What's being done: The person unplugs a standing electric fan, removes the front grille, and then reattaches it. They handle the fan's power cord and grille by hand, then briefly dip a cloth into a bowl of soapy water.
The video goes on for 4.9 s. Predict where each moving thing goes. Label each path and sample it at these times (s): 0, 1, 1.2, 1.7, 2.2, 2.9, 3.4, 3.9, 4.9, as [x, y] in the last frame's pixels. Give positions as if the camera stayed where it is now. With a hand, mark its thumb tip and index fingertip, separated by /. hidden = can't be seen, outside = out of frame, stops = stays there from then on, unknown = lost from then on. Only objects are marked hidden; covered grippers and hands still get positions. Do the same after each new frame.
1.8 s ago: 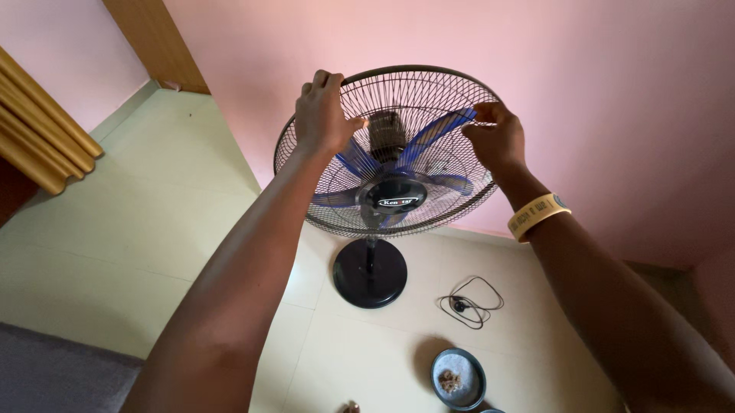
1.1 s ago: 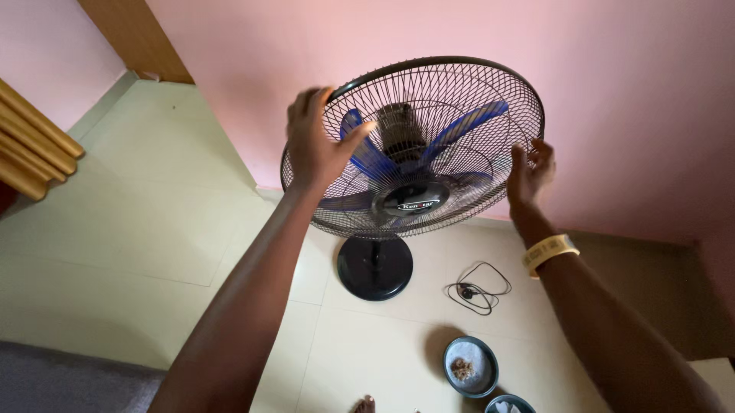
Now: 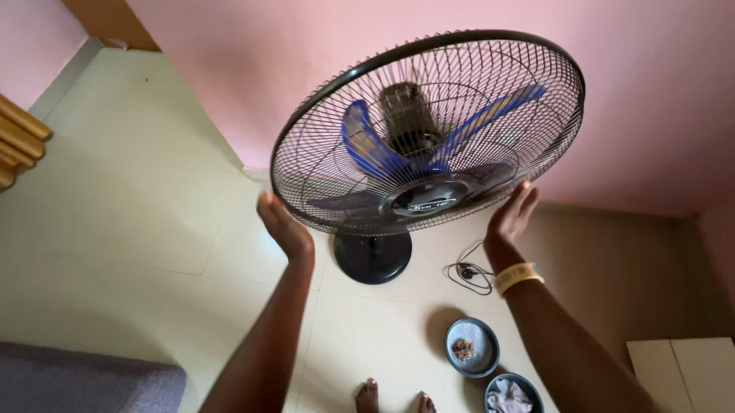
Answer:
black standing fan with blue blades: [419, 170] [394, 173] [393, 170] [401, 163] [403, 154] [405, 158] [400, 154] [397, 151] [393, 152]
round wire front grille with KenStar badge: [428, 197] [399, 205] [397, 203] [411, 195] [410, 184] [409, 171] [406, 155] [399, 151] [399, 166]
thin black grille retaining ring: [427, 133] [397, 122] [395, 117] [384, 116] [387, 124] [383, 132] [377, 132] [381, 133] [380, 122]
left hand: [267, 195]/[263, 190] [299, 231]/[312, 230] [309, 230]/[317, 229] [321, 221]/[322, 226] [343, 228]/[330, 219] [348, 230]/[338, 225] [345, 226]/[339, 222] stops
right hand: [528, 181]/[542, 187] [432, 224]/[413, 220] [410, 224]/[404, 223] [411, 222]/[402, 214] [406, 224]/[405, 222] [406, 228]/[404, 224] [401, 232]/[406, 230] [401, 233]/[405, 227] [415, 235]/[413, 224]

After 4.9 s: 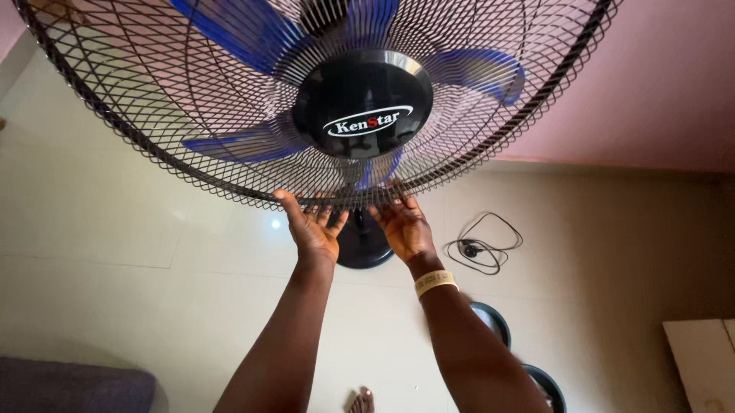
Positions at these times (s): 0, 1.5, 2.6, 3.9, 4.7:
black standing fan with blue blades: [354, 86] [348, 79] [357, 77] [361, 75] [383, 87]
round wire front grille with KenStar badge: [364, 106] [349, 82] [368, 98] [378, 85] [403, 123]
thin black grille retaining ring: [327, 40] [340, 41] [349, 25] [354, 33] outside
left hand: [278, 196]/[294, 200] [268, 198]/[296, 196] [282, 196]/[304, 190] [290, 199]/[277, 198] [219, 186]/[230, 169]
right hand: [398, 203]/[396, 189] [385, 210]/[392, 198] [398, 207]/[395, 193] [399, 205]/[398, 195] [421, 182]/[397, 179]

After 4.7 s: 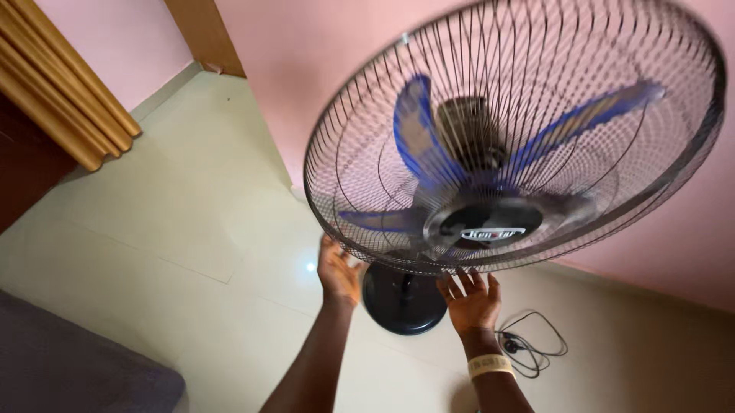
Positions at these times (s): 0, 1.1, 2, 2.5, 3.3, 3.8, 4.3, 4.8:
black standing fan with blue blades: [477, 193] [467, 202] [473, 206] [464, 218] [464, 211] [463, 206] [466, 205] [472, 181]
round wire front grille with KenStar badge: [488, 225] [478, 242] [480, 242] [467, 252] [485, 229] [491, 222] [476, 223] [477, 183]
thin black grille retaining ring: [511, 132] [489, 168] [502, 168] [478, 164] [432, 175] [427, 171] [437, 173] [450, 165]
left hand: [330, 241]/[336, 227] [357, 106]/[356, 104] [368, 116]/[365, 103] [319, 248]/[305, 224] [393, 285]/[392, 273] [386, 285]/[392, 277] [387, 289]/[389, 280] [390, 285]/[401, 275]
right hand: [491, 276]/[468, 267] [467, 49]/[475, 43] [534, 71]/[548, 46] [497, 316]/[489, 311] [446, 288]/[443, 285] [444, 283]/[440, 276] [437, 293]/[439, 281] [446, 296]/[449, 280]

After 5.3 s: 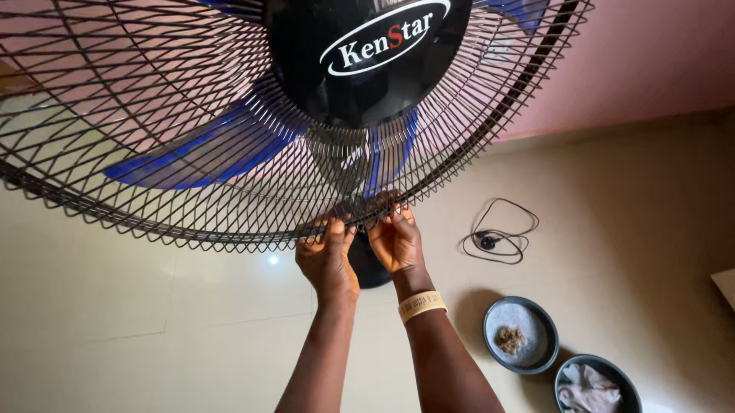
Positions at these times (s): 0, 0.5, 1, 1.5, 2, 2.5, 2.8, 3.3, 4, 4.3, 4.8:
black standing fan with blue blades: [356, 40] [338, 54] [317, 71] [319, 71] [339, 121] [301, 61] [304, 67] [298, 81] [300, 90] [308, 107] [301, 77]
round wire front grille with KenStar badge: [370, 37] [347, 66] [394, 84] [419, 79] [413, 168] [375, 122] [363, 127] [358, 139] [364, 163] [372, 184] [393, 177]
thin black grille retaining ring: [299, 34] [295, 28] [313, 27] [340, 25] [381, 43] [317, 9] [302, 11] [309, 25] [331, 29] [339, 106] [499, 338]
left hand: [339, 224]/[326, 219] [320, 235]/[308, 221] [325, 234]/[318, 237] [338, 243]/[321, 234] [254, 213]/[284, 200] [222, 246]/[269, 215] [225, 256]/[281, 233] [252, 266]/[295, 244] [270, 260]/[303, 240] [278, 252]/[307, 232] [304, 252]/[327, 233]
right hand: [395, 211]/[393, 198] [386, 222]/[390, 215] [392, 223]/[393, 220] [394, 224]/[396, 230] [428, 181]/[404, 165] [448, 167]/[404, 164] [449, 175]/[412, 175] [431, 198]/[407, 192] [425, 213]/[407, 200] [413, 214]/[411, 204] [455, 210]/[444, 190]

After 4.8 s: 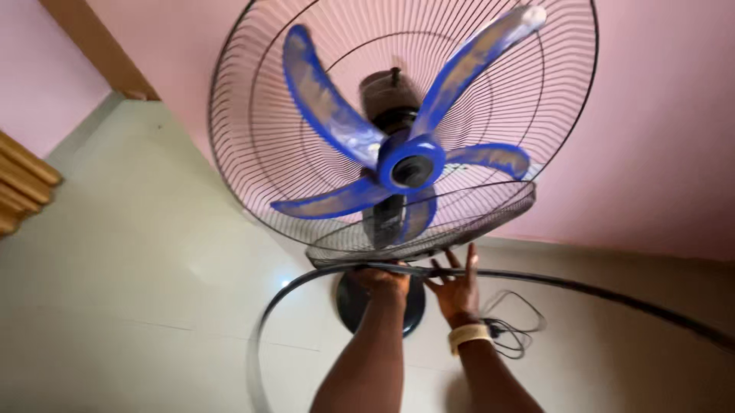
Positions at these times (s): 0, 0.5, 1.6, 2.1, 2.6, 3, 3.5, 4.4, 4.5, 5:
round wire front grille with KenStar badge: [423, 227] [460, 278] stops
thin black grille retaining ring: [494, 373] [447, 360] [477, 374] [524, 252] [536, 239] [527, 259] [513, 281] [565, 320] [568, 325] [550, 330]
left hand: [348, 264]/[369, 255] [340, 269]/[360, 261] [348, 330]/[376, 316] [358, 337]/[391, 329] [354, 313]/[390, 309] [350, 317]/[374, 337] [357, 347]/[378, 379] [435, 388]/outside [439, 382]/[468, 406] [451, 348]/[463, 367]
right hand: [478, 258]/[472, 242] [459, 257]/[456, 249] [449, 315]/[430, 316] [476, 328]/[454, 329] [491, 345]/[470, 343] [504, 388]/[482, 383] outside outside outside outside

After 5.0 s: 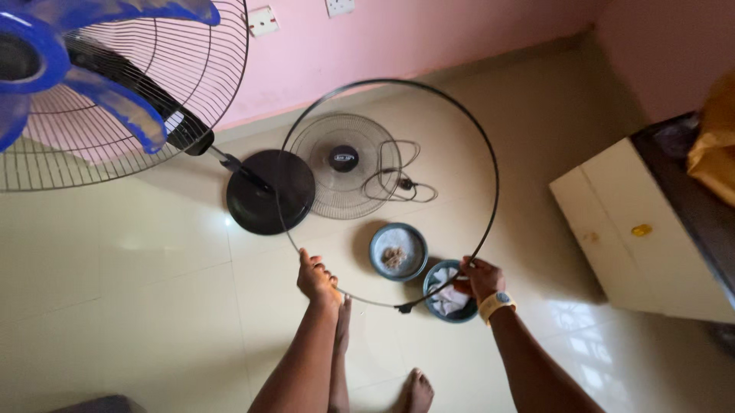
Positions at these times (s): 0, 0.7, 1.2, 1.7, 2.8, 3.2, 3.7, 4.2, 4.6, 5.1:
thin black grille retaining ring: [388, 193] [413, 146] [260, 87] outside outside outside outside outside outside outside
left hand: [299, 250]/[317, 260] [318, 245]/[322, 245] [203, 250]/[195, 246] outside outside outside outside outside outside outside
right hand: [463, 262]/[462, 258] [469, 244]/[470, 234] [417, 179]/[412, 166] outside outside outside outside outside outside outside

